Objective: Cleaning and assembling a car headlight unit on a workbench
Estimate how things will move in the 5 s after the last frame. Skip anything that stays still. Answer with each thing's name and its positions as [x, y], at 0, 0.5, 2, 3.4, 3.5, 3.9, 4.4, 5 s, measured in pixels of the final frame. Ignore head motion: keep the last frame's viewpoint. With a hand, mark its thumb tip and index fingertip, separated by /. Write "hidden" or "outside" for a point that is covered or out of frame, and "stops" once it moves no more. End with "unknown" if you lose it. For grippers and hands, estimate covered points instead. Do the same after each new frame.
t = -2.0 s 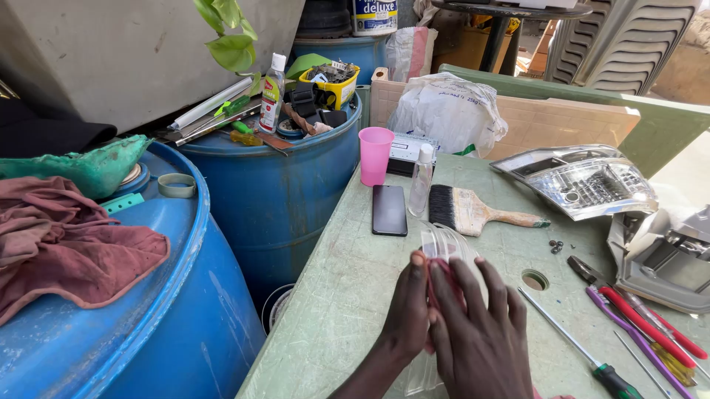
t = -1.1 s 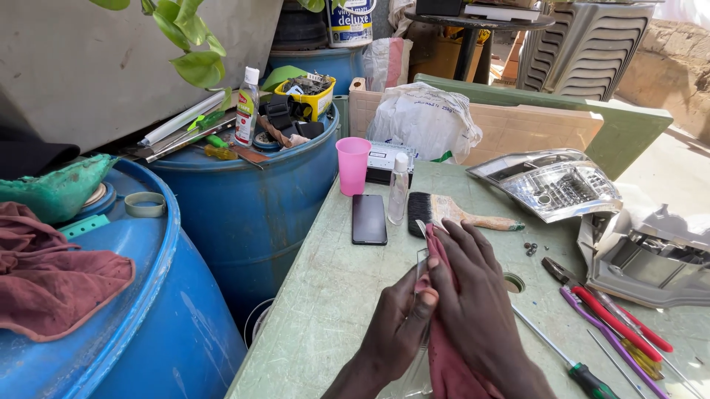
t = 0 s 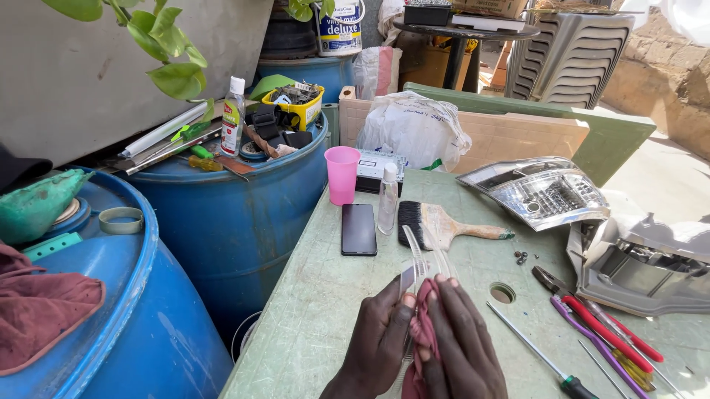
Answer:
clear plastic headlight lens: [417, 286] [405, 299] [381, 281] [419, 182] [407, 179] [423, 178] [463, 181] [471, 194]
maroon cleaning cloth: [422, 338] [421, 321] [419, 337] [458, 318] [484, 312] [440, 306] [448, 313] [456, 340]
left hand: [414, 295]/[432, 264] [402, 288]/[417, 306] [364, 264]/[375, 246] [382, 153]/[421, 130] [372, 149]/[411, 126] [394, 155]/[442, 138] [442, 168]/[492, 161] [455, 172]/[497, 171]
right hand: [426, 351]/[429, 295] [423, 311]/[429, 258] [413, 332]/[421, 275] [466, 332]/[459, 288] [487, 309]/[493, 263] [454, 312]/[445, 258] [457, 322]/[456, 257] [468, 345]/[469, 287]

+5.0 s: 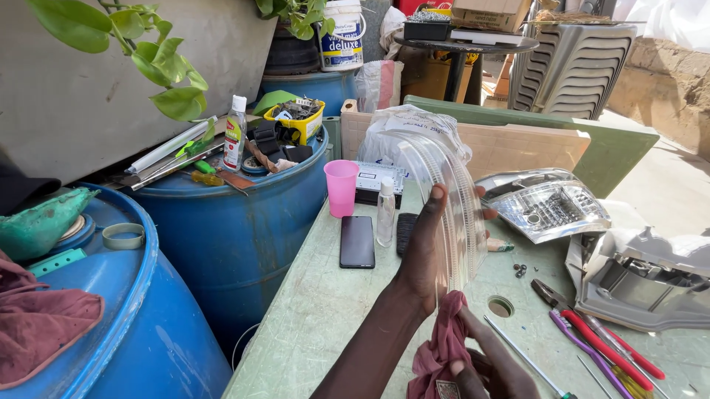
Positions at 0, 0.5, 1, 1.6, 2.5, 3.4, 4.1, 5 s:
clear plastic headlight lens: [453, 211] [447, 200] [467, 225] [469, 232] [497, 250] [483, 267] [487, 267] [498, 278]
maroon cleaning cloth: [442, 355] [487, 366] [471, 357] [452, 371] [488, 365] [488, 360] [476, 368] [492, 364]
left hand: [435, 190]/[479, 187] [442, 190]/[471, 185] [455, 200]/[490, 203] [433, 199]/[505, 222] [493, 224]/[543, 248] [480, 228]/[499, 258] [481, 230]/[477, 275] [527, 283]/[523, 299]
right hand: [452, 360]/[455, 302] [494, 329]/[479, 315] [474, 293]/[476, 282] [453, 313]/[444, 312] [508, 249]/[500, 244] [491, 259]/[486, 254] [483, 286]/[482, 292] [509, 301]/[515, 293]

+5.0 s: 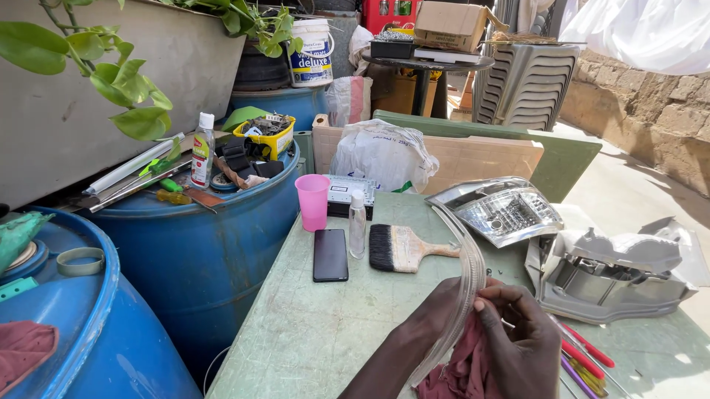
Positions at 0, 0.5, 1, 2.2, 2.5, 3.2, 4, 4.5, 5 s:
clear plastic headlight lens: [466, 283] [477, 291] [498, 286] [446, 295] [447, 308] [451, 321] [447, 315] [447, 324] [446, 318]
maroon cleaning cloth: [464, 366] [471, 369] [483, 364] [474, 371] [463, 376] outside outside outside outside
left hand: [492, 286]/[489, 301] [454, 246]/[505, 280] [491, 310]/[522, 282] [438, 320]/[445, 309] [450, 325]/[455, 310] [458, 344]/[467, 307] [449, 337]/[459, 311] [454, 340]/[466, 319] [456, 342]/[468, 316]
right hand: [477, 304]/[482, 296] [493, 307]/[497, 306] [518, 304]/[519, 294] [493, 314]/[491, 306] [459, 309]/[463, 293] [458, 294]/[457, 290] [451, 328]/[443, 323] [461, 311]/[452, 307] [452, 320]/[448, 316]

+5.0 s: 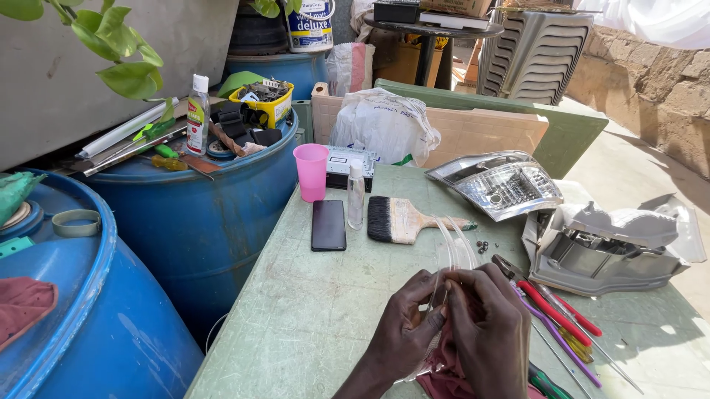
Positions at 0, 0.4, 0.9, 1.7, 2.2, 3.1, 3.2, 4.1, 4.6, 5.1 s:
clear plastic headlight lens: [442, 283] [441, 284] [435, 286] [442, 284] [447, 308] [481, 301] [481, 302] [428, 347] [429, 356] [424, 362]
maroon cleaning cloth: [446, 366] [447, 368] [440, 371] [445, 367] [471, 371] [500, 366] [503, 363] [470, 356] [475, 371] [484, 380]
left hand: [451, 306]/[464, 281] [448, 305]/[463, 277] [445, 303]/[457, 270] [446, 308]/[458, 273] [458, 317]/[471, 310] [474, 334]/[473, 278] [455, 311]/[443, 257] [408, 293]/[422, 287] [413, 297]/[424, 301] [411, 294]/[421, 295]
right hand: [448, 284]/[444, 281] [442, 284]/[435, 277] [439, 292]/[430, 285] [446, 289]/[444, 292] [454, 236]/[453, 241] [508, 268]/[510, 259] [517, 265]/[523, 255] [434, 294]/[427, 290] [433, 296]/[428, 297] [443, 334]/[433, 339]

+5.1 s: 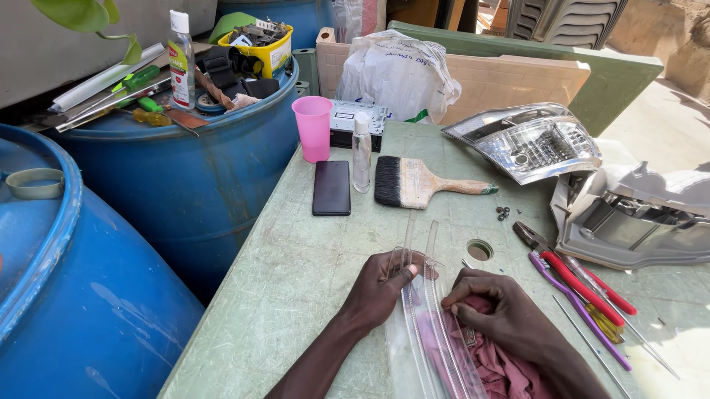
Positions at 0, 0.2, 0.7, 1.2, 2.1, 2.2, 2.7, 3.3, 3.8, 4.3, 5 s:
clear plastic headlight lens: [430, 338] [433, 339] [427, 345] [420, 349] [418, 347] [419, 348] [413, 352] [411, 350] [419, 351] [420, 353] [517, 361]
maroon cleaning cloth: [497, 360] [492, 358] [484, 361] [485, 368] [497, 350] [496, 347] [491, 351] [490, 343] [481, 346] [501, 359] [506, 368]
left hand: [419, 265]/[431, 266] [420, 267]/[434, 265] [419, 266]/[432, 261] [427, 279]/[438, 279] [433, 284]/[442, 284] [435, 292]/[445, 292] [435, 299]/[446, 299] [434, 299]/[446, 296] [432, 295]/[444, 297] [429, 287]/[441, 286] [433, 274]/[448, 240]
right hand: [454, 308]/[441, 313] [448, 292]/[443, 290] [448, 281]/[442, 278] [447, 288]/[437, 268] [479, 264]/[472, 256] [483, 259]/[476, 251] [462, 273]/[465, 268] [494, 256]/[481, 257] [452, 261]/[466, 236] [496, 246]/[494, 271] [507, 280]/[499, 284]

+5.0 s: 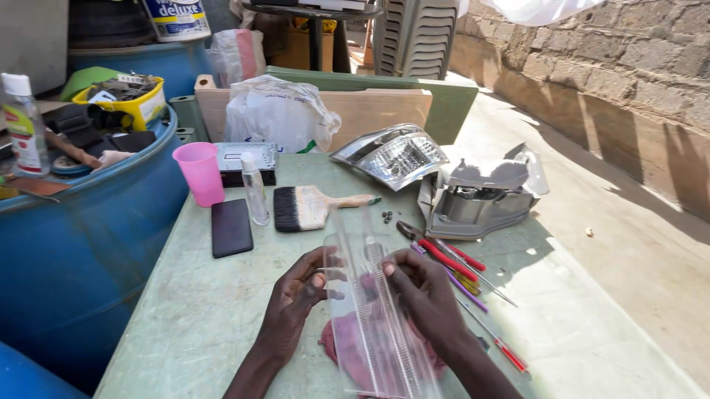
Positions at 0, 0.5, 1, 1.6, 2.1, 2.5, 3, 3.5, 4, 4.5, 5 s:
clear plastic headlight lens: [375, 316] [588, 311] [586, 305] [575, 295] [534, 260] stops
maroon cleaning cloth: [377, 349] [377, 349] [377, 349] [377, 349] [377, 349] [377, 349] [377, 349] [377, 349] [377, 349] [367, 321] [376, 314]
narrow chrome reflector insert: [485, 186] [485, 186] [485, 186] [485, 186] [485, 186] [485, 186] [475, 183] [472, 124] [335, 255] [294, 258] [303, 261]
left hand: [323, 276]/[336, 247] [343, 290]/[358, 277] [345, 290]/[359, 279] [344, 289]/[360, 280] [346, 291]/[359, 280] [344, 292]/[357, 282] [347, 294]/[359, 287] [349, 288]/[362, 285] [293, 262]/[332, 253] [281, 258]/[305, 248] [291, 260]/[308, 261]
right hand: [383, 266]/[380, 272] [580, 262]/[569, 261] [575, 266]/[566, 262] [563, 269]/[568, 273] [570, 266]/[575, 255] [521, 201]/[528, 166] [481, 190]/[477, 177] [475, 139]/[472, 126] [347, 241]/[330, 244] [364, 296]/[369, 280] [379, 263]/[375, 258]

